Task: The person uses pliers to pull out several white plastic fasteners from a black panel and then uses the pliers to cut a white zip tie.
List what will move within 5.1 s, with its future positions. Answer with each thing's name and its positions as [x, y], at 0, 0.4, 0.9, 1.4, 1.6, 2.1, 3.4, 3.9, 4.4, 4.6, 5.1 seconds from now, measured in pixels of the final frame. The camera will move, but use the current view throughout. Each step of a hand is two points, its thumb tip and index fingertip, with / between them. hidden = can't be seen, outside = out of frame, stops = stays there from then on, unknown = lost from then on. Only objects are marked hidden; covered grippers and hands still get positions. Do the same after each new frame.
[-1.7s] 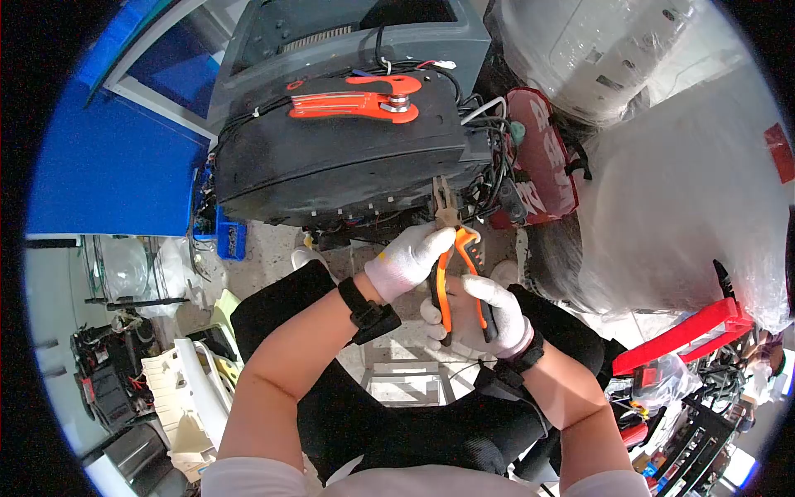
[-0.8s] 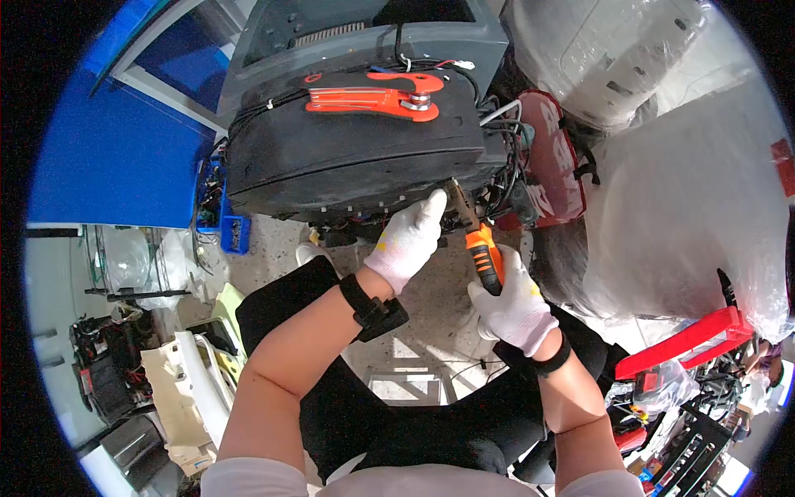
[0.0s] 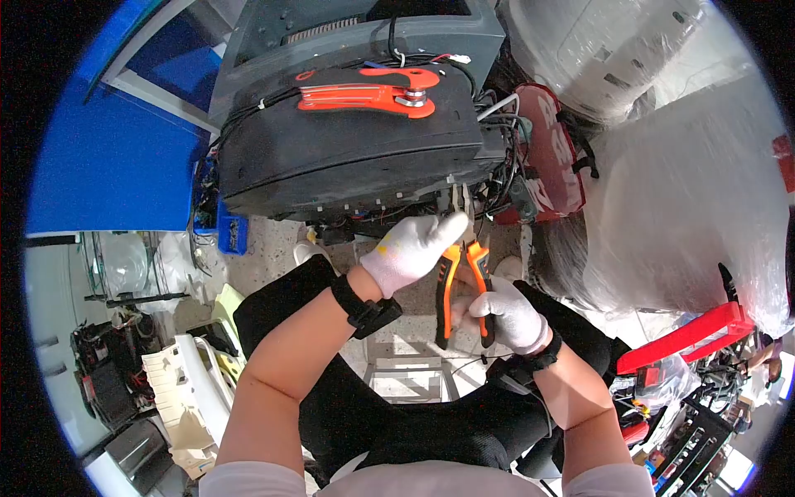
orange and black pliers: [465, 252] [461, 248] [459, 243] [463, 239] [465, 241] [478, 237] [462, 247] [461, 244] [463, 242] [465, 242] [481, 236]
left hand: [457, 214]/[447, 241] [461, 220]/[459, 234] [461, 215]/[452, 235] [462, 214]/[453, 229] [463, 213]/[447, 229] [425, 182]/[436, 201] [429, 191]/[438, 204] [455, 207]/[456, 229] [456, 205]/[450, 230] [456, 205]/[446, 223] [430, 191]/[435, 210]
right hand: [477, 308]/[450, 280] [477, 300]/[443, 270] [480, 290]/[436, 269] [492, 278]/[444, 265] [468, 281]/[445, 273] [471, 279]/[510, 225] [476, 300]/[443, 275] [476, 294]/[441, 264] [479, 274]/[439, 260] [463, 280]/[448, 261] [482, 277]/[515, 223]

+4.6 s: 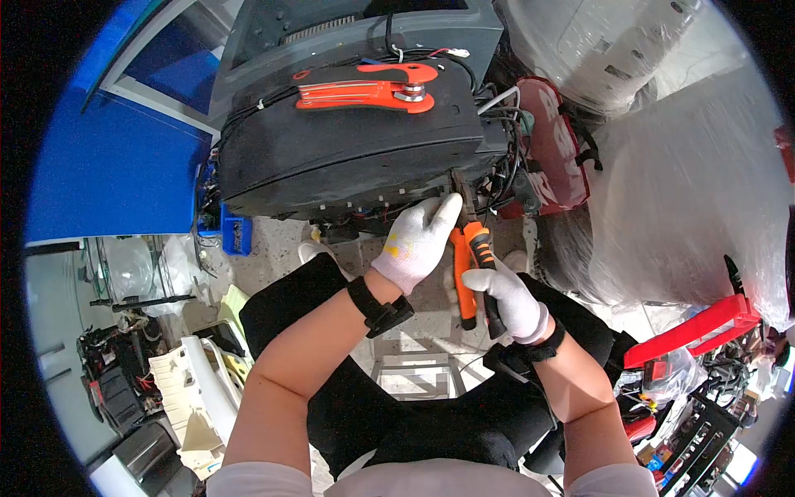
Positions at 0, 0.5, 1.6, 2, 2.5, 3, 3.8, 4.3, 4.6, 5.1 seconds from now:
orange and black pliers: [468, 237] [485, 231] [470, 242] [467, 238] [488, 230] [494, 225] [463, 247] [462, 243] [464, 242] [463, 235]
left hand: [459, 200]/[449, 219] [432, 186]/[438, 206] [449, 193]/[448, 213] [445, 194]/[445, 213] [438, 185]/[440, 194] [439, 177]/[446, 183] [441, 182]/[448, 205] [434, 180]/[446, 214] [441, 182]/[449, 210] [446, 179]/[444, 207]
right hand: [468, 276]/[452, 257] [487, 272]/[519, 217] [493, 294]/[445, 253] [482, 276]/[447, 253] [483, 270]/[518, 217] [505, 264]/[530, 207] [474, 292]/[449, 274] [481, 292]/[444, 266] [481, 291]/[446, 257] [483, 277]/[446, 246]

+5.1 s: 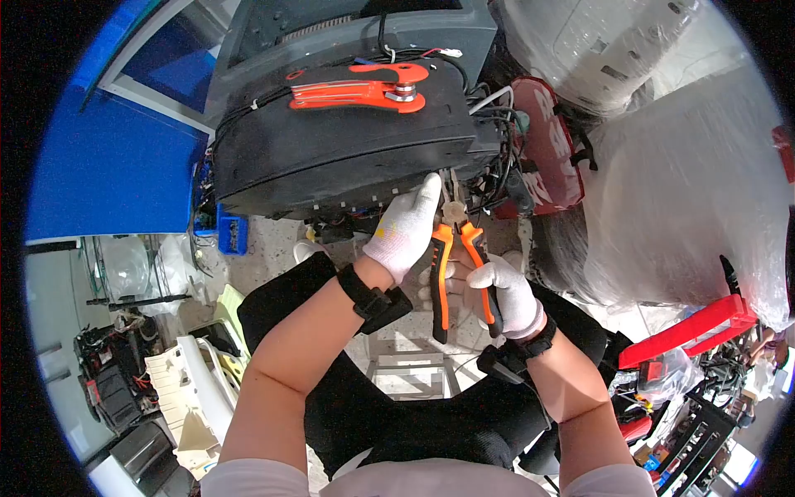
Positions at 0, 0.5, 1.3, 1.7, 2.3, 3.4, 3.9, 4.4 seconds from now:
orange and black pliers: [456, 235] [454, 236] [459, 255] [487, 247] [492, 244] [483, 241] stops
left hand: [439, 179]/[438, 207] [435, 180]/[435, 199] [430, 180]/[439, 182] [454, 177]/[451, 186] [435, 167]/[444, 173] [451, 172]/[448, 186] [451, 179]/[439, 183] [452, 173]/[449, 183]
right hand: [476, 276]/[440, 246] [460, 263]/[438, 250] [464, 302]/[467, 262] [490, 293]/[476, 258] [490, 289]/[475, 266] [491, 292]/[467, 250] [490, 292]/[465, 251] [488, 299]/[465, 255]

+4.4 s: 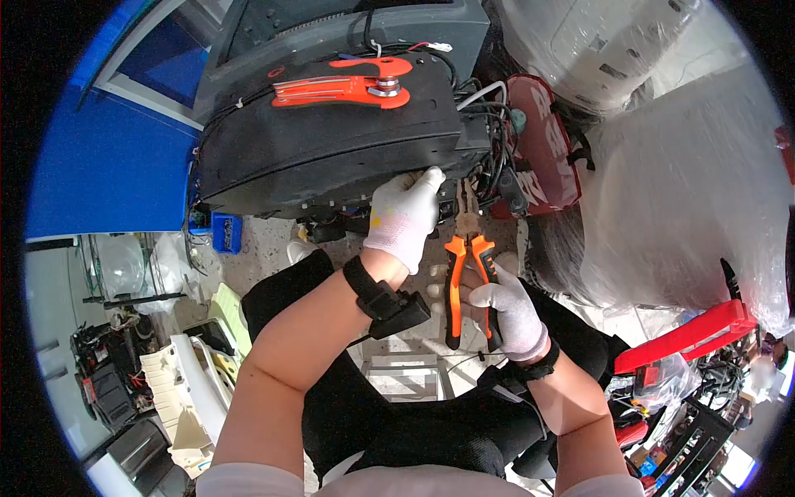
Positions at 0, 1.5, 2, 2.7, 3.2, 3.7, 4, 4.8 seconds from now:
orange and black pliers: [468, 246] [466, 247] [462, 247] [461, 248] [450, 246] [443, 240] stops
left hand: [441, 171]/[439, 181] [442, 176]/[436, 181] [440, 173]/[440, 183] [429, 180]/[438, 189] [411, 204]/[419, 218] [432, 228]/[435, 240] [435, 225]/[436, 236] [434, 225]/[432, 232]
right hand: [478, 302]/[455, 256] [477, 300]/[454, 257] [472, 300]/[447, 258] [470, 300]/[447, 261] [458, 289]/[443, 273] [454, 283]/[434, 259] [461, 269]/[434, 250] [436, 283]/[433, 265]

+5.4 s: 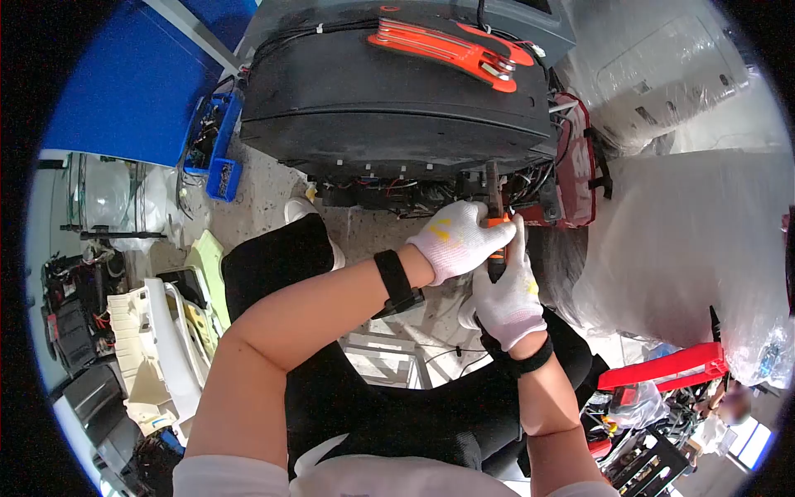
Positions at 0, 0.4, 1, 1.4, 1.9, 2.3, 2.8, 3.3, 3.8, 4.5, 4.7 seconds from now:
left hand: [512, 230]/[490, 232] [490, 223]/[491, 229] [493, 212]/[485, 229] [512, 228]/[494, 240] [491, 221]/[488, 235] [501, 213]/[480, 234] [500, 227]/[491, 242] [492, 222]/[486, 236] [513, 219]/[486, 235] [493, 194]/[501, 217] [497, 193]/[480, 211]
right hand: [481, 262]/[521, 218] [505, 258]/[476, 261] [475, 263]/[467, 259] [481, 264]/[521, 253] [513, 255]/[464, 262] [470, 260]/[466, 264] [488, 260]/[489, 256] [517, 250]/[462, 251] [485, 256]/[525, 233] [525, 258]/[472, 251] [478, 262]/[465, 265]

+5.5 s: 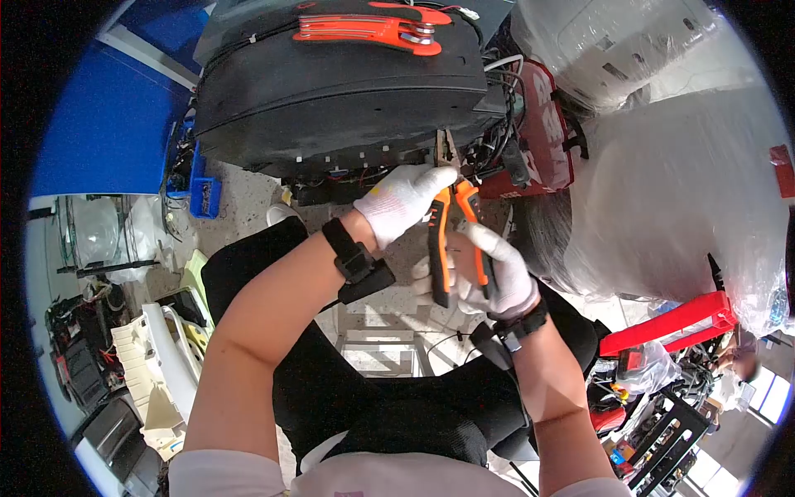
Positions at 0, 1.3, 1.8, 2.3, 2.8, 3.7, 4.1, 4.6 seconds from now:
left hand: [450, 170]/[455, 193] [440, 164]/[452, 182] [467, 171]/[445, 189] [462, 167]/[447, 183] [444, 156]/[456, 180] [454, 160]/[438, 193] [460, 163]/[459, 189] [441, 157]/[458, 183]
right hand: [479, 221]/[431, 234] [478, 217]/[413, 229] [454, 229]/[487, 211] [447, 249]/[470, 210] [478, 210]/[427, 213] [460, 233]/[488, 199] [448, 235]/[477, 199] [493, 221]/[429, 223]

